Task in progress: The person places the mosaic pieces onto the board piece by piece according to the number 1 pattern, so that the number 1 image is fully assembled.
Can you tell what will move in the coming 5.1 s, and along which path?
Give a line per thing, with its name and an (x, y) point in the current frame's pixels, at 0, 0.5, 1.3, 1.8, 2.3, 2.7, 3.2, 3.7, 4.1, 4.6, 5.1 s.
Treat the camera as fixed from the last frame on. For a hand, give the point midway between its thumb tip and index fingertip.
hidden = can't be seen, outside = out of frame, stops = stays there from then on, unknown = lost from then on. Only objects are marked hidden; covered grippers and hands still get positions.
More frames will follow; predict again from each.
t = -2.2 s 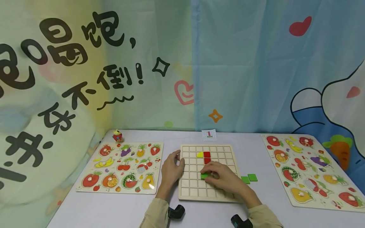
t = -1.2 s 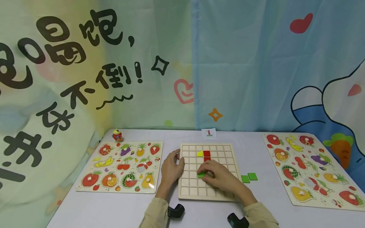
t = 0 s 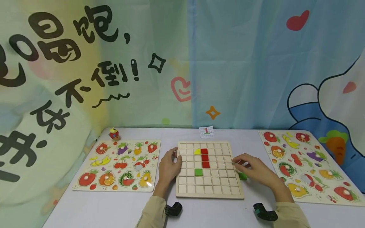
green square mosaic tile: (242, 176) (242, 176) (243, 167) (240, 163) (233, 163) (228, 163) (222, 165) (215, 168) (210, 170) (207, 171) (206, 172)
right hand: (237, 162) (241, 172) (242, 165) (239, 160) (233, 161) (229, 162) (222, 164) (215, 168) (211, 170) stops

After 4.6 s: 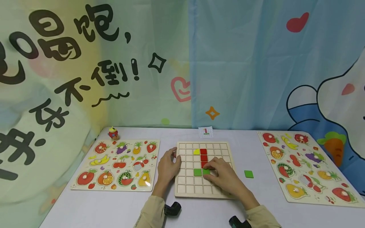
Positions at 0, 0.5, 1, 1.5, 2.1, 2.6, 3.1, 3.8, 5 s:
green square mosaic tile: (249, 174) (249, 174) hidden hidden (249, 173) (248, 172) (244, 168) (234, 164) (219, 169)
right hand: (207, 171) (207, 171) (222, 162) (240, 163) (247, 171) (248, 171) (245, 168) (235, 163) (221, 166)

